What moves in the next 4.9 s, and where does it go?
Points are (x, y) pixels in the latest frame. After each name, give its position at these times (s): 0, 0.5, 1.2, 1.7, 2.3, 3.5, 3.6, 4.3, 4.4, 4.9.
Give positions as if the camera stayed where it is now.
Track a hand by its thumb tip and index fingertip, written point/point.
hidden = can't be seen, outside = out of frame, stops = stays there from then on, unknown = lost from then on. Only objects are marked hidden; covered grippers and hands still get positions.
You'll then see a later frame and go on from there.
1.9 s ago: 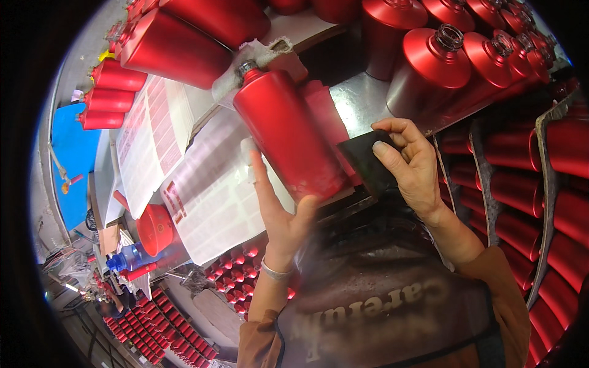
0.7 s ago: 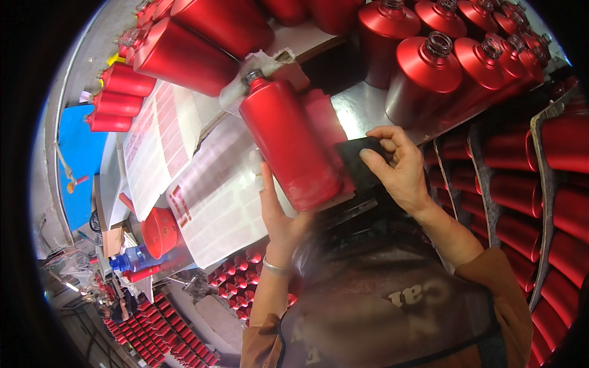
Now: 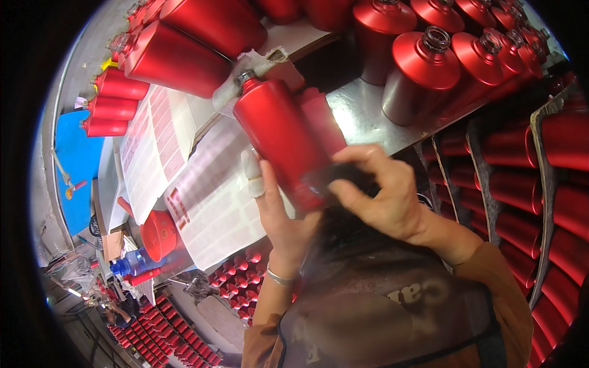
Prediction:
black squeegee card: (339, 182) (348, 164) (321, 215) (336, 187) (352, 155) (391, 177) (387, 173) (393, 180) (389, 180) (361, 168)
clear decal with fine text: hidden hidden hidden hidden hidden hidden hidden hidden (245, 129) (294, 131)
left hand: (316, 194)/(263, 159) (315, 195)/(261, 163) (307, 194)/(259, 163) (307, 195)/(262, 164) (307, 195)/(263, 160) (196, 190)/(170, 185) (192, 176)/(166, 171) (203, 169)/(201, 161) (238, 160)/(228, 145) (261, 162)/(231, 126)
right hand: (341, 185)/(343, 158) (352, 177)/(353, 141) (348, 209)/(336, 202) (348, 194)/(341, 183) (356, 158)/(349, 129) (386, 132)/(380, 157) (384, 129)/(378, 154) (387, 138)/(382, 159) (384, 138)/(380, 159) (328, 130)/(321, 120)

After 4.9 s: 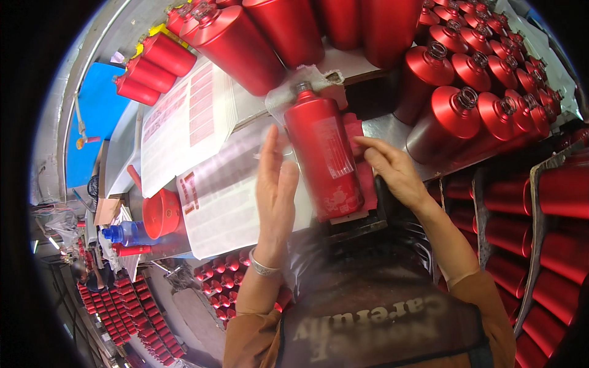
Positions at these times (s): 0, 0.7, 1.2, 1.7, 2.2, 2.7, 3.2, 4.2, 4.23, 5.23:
black squeegee card: (384, 191) (368, 188) (365, 191) (366, 190) (366, 192) (367, 193) (366, 171) (372, 171) (372, 172) (369, 181)
left hand: (304, 166)/(280, 128) (309, 164)/(296, 123) (318, 155)/(311, 116) (321, 153)/(309, 111) (320, 161)/(284, 119) (322, 163)/(283, 119) (319, 166)/(300, 126) (295, 153)/(284, 126) (294, 153)/(285, 127) (321, 158)/(288, 128)
right hand: (364, 152)/(357, 143) (343, 157)/(353, 130) (333, 159)/(348, 126) (334, 155)/(349, 126) (333, 161)/(349, 124) (336, 163)/(348, 124) (334, 129)/(344, 110) (343, 125)/(343, 121) (344, 125)/(344, 122) (334, 146)/(347, 125)

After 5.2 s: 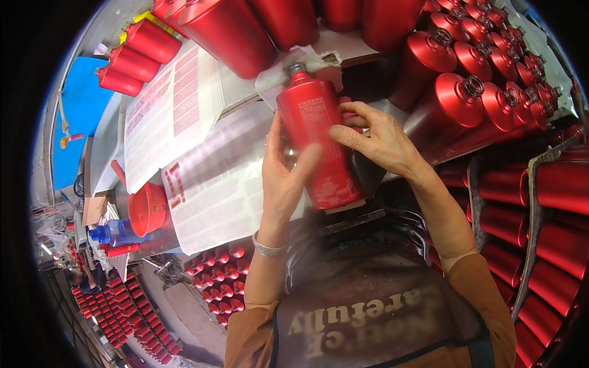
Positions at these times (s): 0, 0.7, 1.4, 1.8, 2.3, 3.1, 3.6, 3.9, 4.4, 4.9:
red bottle: (319, 142) (322, 140) (324, 139) (321, 139) (318, 140) (324, 139) (315, 149) (315, 149) (319, 143) (316, 168)
black squeegee card: (367, 168) (367, 160) (363, 152) (353, 142) (362, 101) (345, 73) (338, 90) (331, 105) (353, 202) (384, 67)
left hand: (316, 145)/(279, 113) (320, 147)/(280, 112) (326, 146)/(280, 110) (327, 147)/(281, 110) (327, 147)/(280, 110) (292, 100)/(289, 105) (249, 117)/(255, 113) (256, 95)/(252, 82) (294, 63)/(288, 62) (297, 95)/(286, 103)
right hand: (331, 131)/(342, 109) (330, 113)/(338, 103) (320, 107)/(335, 95) (302, 105)/(336, 76) (363, 68)/(347, 76) (354, 88)/(349, 74) (307, 111)/(304, 100) (314, 118)/(312, 108) (349, 175)/(337, 164) (377, 75)/(377, 54)

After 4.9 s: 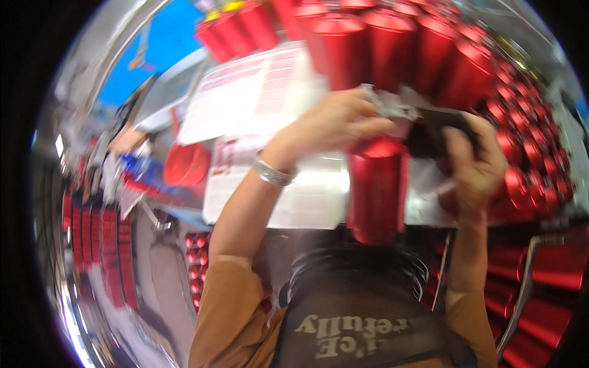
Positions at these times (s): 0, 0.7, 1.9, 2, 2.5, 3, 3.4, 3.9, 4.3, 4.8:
red bottle: (376, 184) (257, 250) (264, 248) stops
black squeegee card: (445, 131) (406, 161) (517, 212) (515, 210) (495, 199) (420, 189) (402, 225) (408, 232) (419, 234) (422, 225)
red bottle: (479, 182) (479, 182) (479, 182) (479, 182) (456, 186) (378, 174) (371, 172) (380, 174) stops
gold lettering decal: (228, 157) (228, 157) (228, 157) (228, 157) (228, 157) (228, 157) (228, 157) (228, 157) (228, 153) (249, 167)
left hand: (380, 127)/(368, 130) (250, 244)/(247, 247) (251, 248)/(258, 244) (244, 247)/(248, 244) (265, 197)/(253, 167) (384, 174)/(367, 144) (369, 167)/(364, 148) (375, 173)/(349, 144) (246, 156)/(229, 150) (281, 203)/(272, 186)
right hand: (439, 135)/(444, 120) (413, 161)/(413, 145) (524, 167)/(516, 163) (514, 160)/(516, 151) (470, 179)/(483, 168) (409, 154)/(410, 142) (390, 189)/(402, 158) (400, 200)/(406, 174) (423, 193)/(417, 182) (424, 189)/(418, 183)

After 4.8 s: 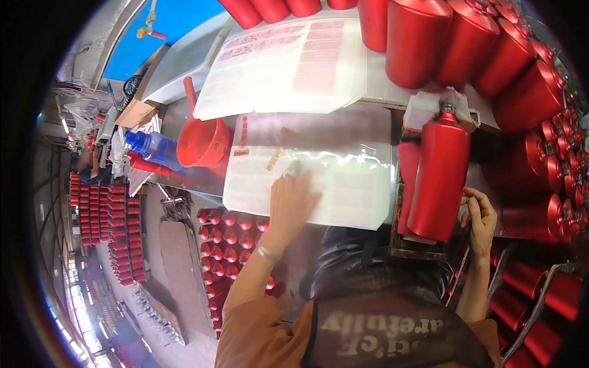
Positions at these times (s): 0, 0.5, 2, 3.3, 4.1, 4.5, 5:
black squeegee card: (463, 235) (464, 239) (471, 219) (464, 194) (453, 243) stops
gold lettering decal: (281, 150) hidden (461, 166) (461, 174) (447, 171) stops
left hand: (316, 193)/(306, 173) (315, 148)/(298, 142) (440, 212)/(444, 201) (446, 191)/(455, 135) (427, 196)/(408, 142) (424, 188)/(404, 140) (427, 190)/(406, 140)
right hand: (471, 198)/(465, 189) (472, 199)/(466, 190) (473, 181)/(469, 171) (453, 149)/(463, 129) (443, 200)/(455, 168) (450, 197)/(451, 171) (445, 199)/(452, 168)

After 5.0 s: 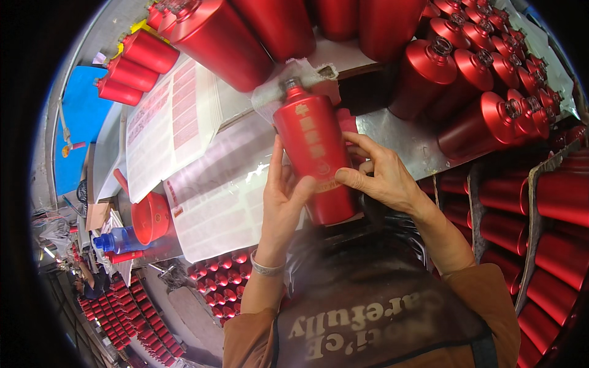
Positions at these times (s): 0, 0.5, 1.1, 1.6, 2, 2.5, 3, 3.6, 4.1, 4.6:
black squeegee card: (373, 210) (381, 142) (313, 100) hidden hidden hidden (355, 175) (324, 78) (359, 147) (345, 168)
left hand: (313, 176)/(277, 137) (326, 181)/(282, 137) (329, 182)/(285, 136) (250, 170)/(245, 150) (246, 173)/(249, 154) (257, 174)/(262, 154) (304, 164)/(284, 136) (293, 170)/(285, 140) (339, 213)/(301, 161) (331, 214)/(298, 175)
right hand: (335, 175)/(341, 135) (388, 115)/(376, 120) (318, 93)/(304, 74) (325, 221)/(314, 219) (317, 236)/(309, 229) (357, 202)/(344, 198) (374, 175)/(362, 159) (319, 93)/(304, 78) (359, 146)/(365, 116) (354, 159)/(354, 132)

